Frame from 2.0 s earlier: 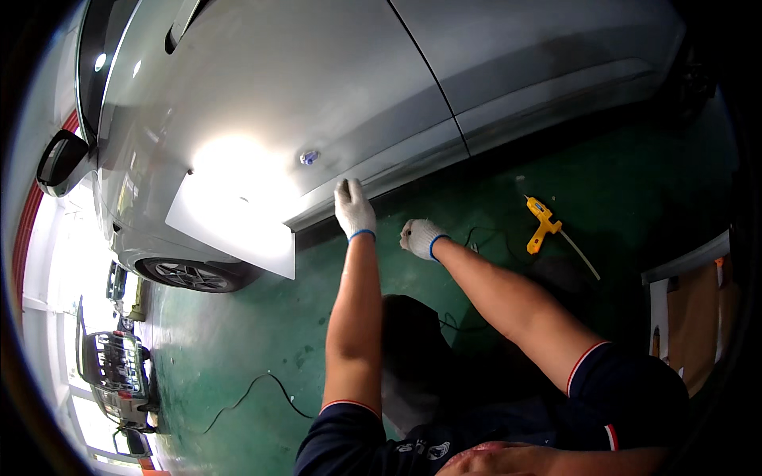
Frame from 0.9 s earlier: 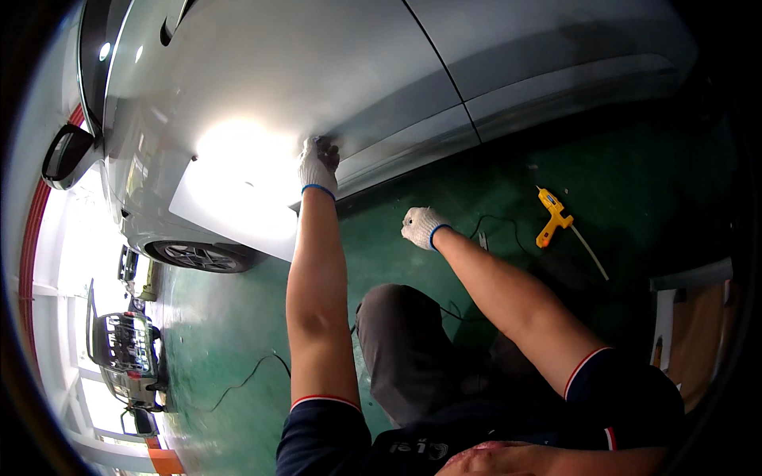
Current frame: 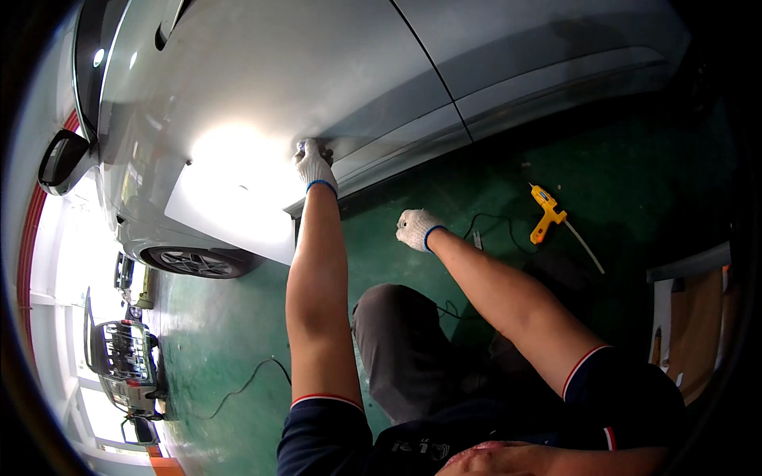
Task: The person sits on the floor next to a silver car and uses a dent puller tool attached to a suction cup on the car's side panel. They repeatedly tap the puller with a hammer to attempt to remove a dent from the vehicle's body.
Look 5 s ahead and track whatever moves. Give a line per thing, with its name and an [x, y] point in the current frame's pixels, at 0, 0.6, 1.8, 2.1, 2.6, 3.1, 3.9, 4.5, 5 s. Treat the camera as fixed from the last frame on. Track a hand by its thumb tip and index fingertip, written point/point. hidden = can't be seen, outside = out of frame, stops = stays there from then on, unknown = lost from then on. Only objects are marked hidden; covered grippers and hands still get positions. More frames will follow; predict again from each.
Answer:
steel slide-hammer dent puller: [402, 224] [405, 222] [441, 249] [442, 251] [452, 241] [423, 215] [374, 237] [344, 216] [345, 216]
left hand: [306, 137]/[312, 142] [309, 135]/[313, 140] [308, 136]/[316, 137] [308, 136]/[317, 137] [312, 132]/[306, 137] [373, 181]/[375, 193] [331, 191]/[347, 183] [343, 216]/[344, 204] [339, 217]/[342, 202]
right hand: [399, 233]/[402, 226] [400, 231]/[401, 225] [404, 231]/[406, 222] [404, 232]/[407, 223] [406, 228]/[407, 221] [416, 223]/[419, 220] [383, 256]/[383, 261] [347, 254]/[348, 250] [346, 253]/[345, 249]

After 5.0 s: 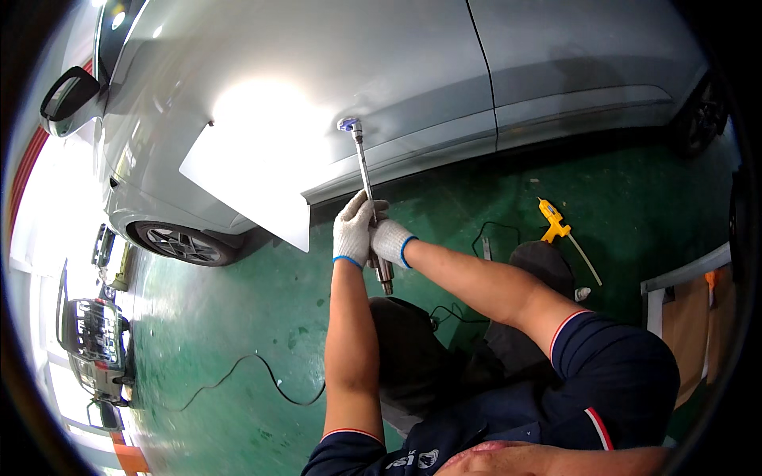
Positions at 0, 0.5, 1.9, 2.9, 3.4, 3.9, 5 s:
left hand: [369, 203]/[370, 190] [363, 201]/[365, 187] [367, 140]/[366, 147] [368, 137]/[370, 140] [375, 137]/[374, 142] [376, 137]/[373, 141] [369, 139]/[367, 143]
right hand: [364, 244]/[362, 241] [363, 237]/[362, 239] [370, 247]/[374, 255] [361, 262]/[357, 268] [372, 244]/[377, 262] [366, 222]/[363, 235] [365, 257]/[371, 276]

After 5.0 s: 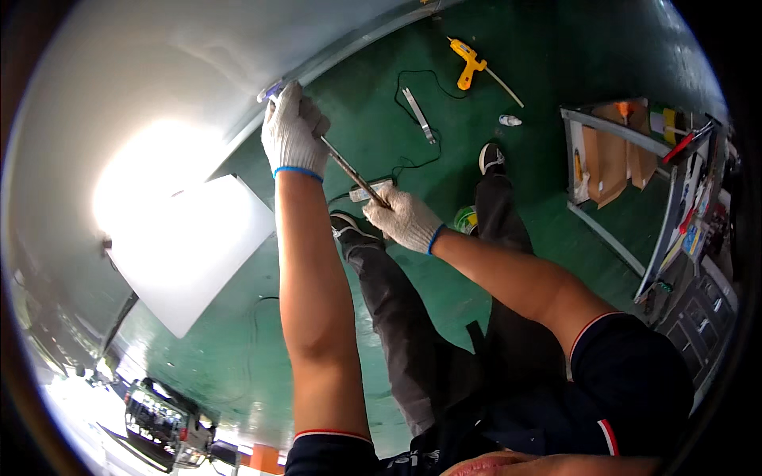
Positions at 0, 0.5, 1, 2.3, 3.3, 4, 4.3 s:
steel slide-hammer dent puller: [349, 170] [338, 178] [306, 172] [313, 172] [342, 174] [360, 196] [363, 195]
left hand: [294, 86]/[295, 94] [285, 98]/[297, 101] [315, 169]/[348, 175] [327, 173]/[350, 173] [360, 179]/[367, 177] [355, 197]/[368, 189] [356, 190]/[368, 183]
right hand: [366, 211]/[374, 217] [361, 227]/[368, 231] [356, 253]/[351, 245] [357, 250]/[355, 232] [402, 269]/[393, 252] [413, 199]/[402, 177] [413, 193]/[401, 170]

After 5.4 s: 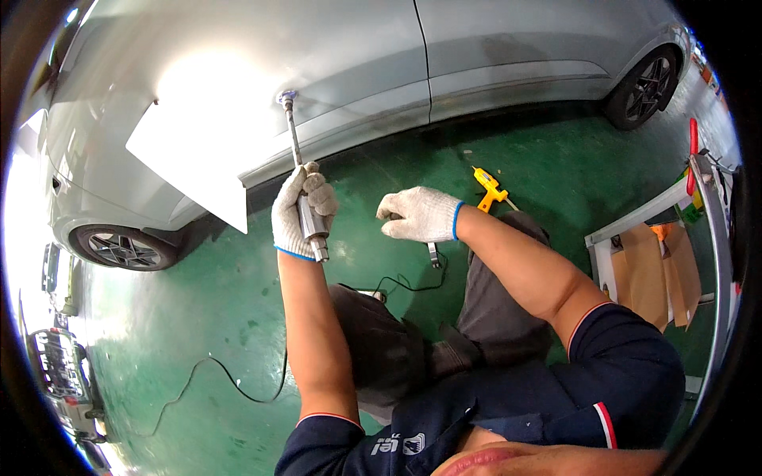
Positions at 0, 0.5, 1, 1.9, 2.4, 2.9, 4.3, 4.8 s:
steel slide-hammer dent puller: [301, 176] [299, 179] [284, 167] [269, 168] [290, 160] [300, 171] [307, 180] [305, 177]
left hand: [296, 170]/[310, 166] [298, 165]/[307, 165] [272, 171]/[278, 182] [264, 163]/[275, 166] [282, 163]/[296, 157] [302, 154]/[308, 160] [302, 176]/[314, 172] [300, 176]/[316, 170]
right hand: [386, 229]/[385, 214] [391, 230]/[391, 213] [428, 207]/[422, 191] [732, 237]/[733, 237] unknown

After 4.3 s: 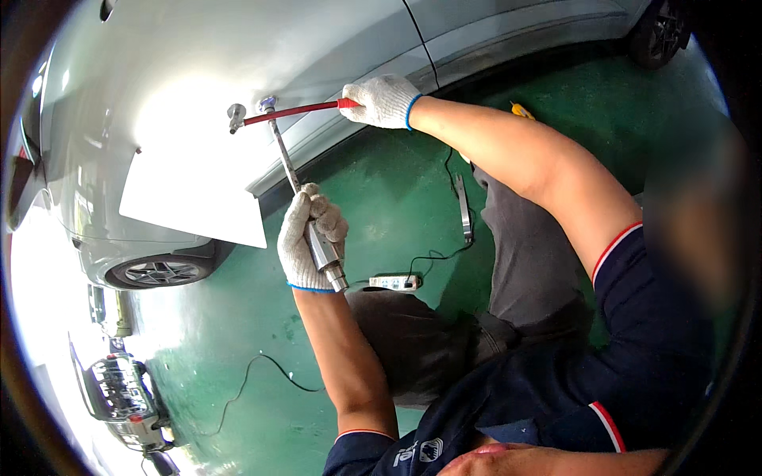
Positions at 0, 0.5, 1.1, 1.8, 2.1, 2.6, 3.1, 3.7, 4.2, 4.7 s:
red-handled hammer: [295, 111] [296, 97] [300, 102] [281, 131] [280, 125] [296, 81] [298, 76] [296, 77] [302, 84] [300, 124]
left hand: [296, 197]/[308, 189] [294, 197]/[310, 186] [297, 196]/[314, 185] [296, 198]/[312, 188] [296, 197]/[312, 187] [312, 182]/[322, 185] [307, 181]/[320, 189] [309, 180]/[320, 192] [312, 177]/[324, 189] [291, 196]/[308, 187]
right hand: [346, 113]/[352, 102] [347, 102]/[354, 94] [348, 105]/[354, 96] [337, 113]/[340, 103] [338, 109]/[340, 98] [351, 79]/[359, 66] [347, 60]/[356, 45] [345, 60]/[351, 45] [353, 74]/[365, 62] [352, 125]/[361, 112]

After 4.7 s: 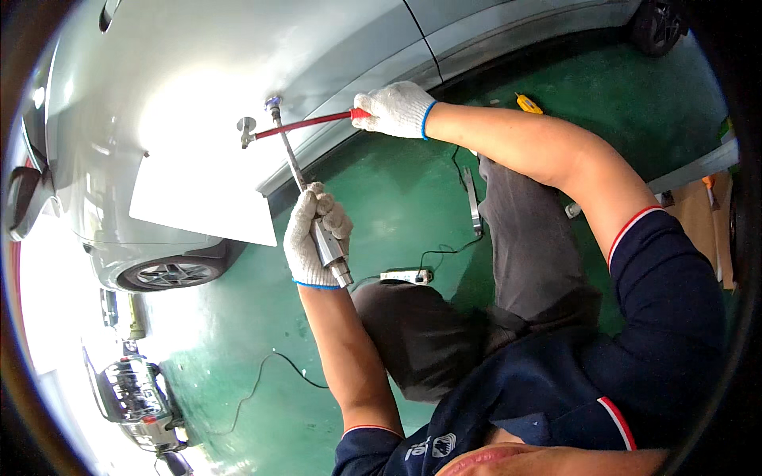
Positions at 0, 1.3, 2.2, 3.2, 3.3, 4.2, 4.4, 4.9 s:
red-handled hammer: [305, 123] [292, 119] [284, 151] [291, 114] [287, 126] [298, 90] [288, 120] [287, 123]
right hand: [357, 122]/[366, 107] [346, 123]/[360, 106] [338, 139]/[351, 118] [336, 117]/[353, 101] [337, 115]/[348, 98] [334, 84]/[354, 66] [337, 95]/[349, 76] [333, 102]/[345, 80]

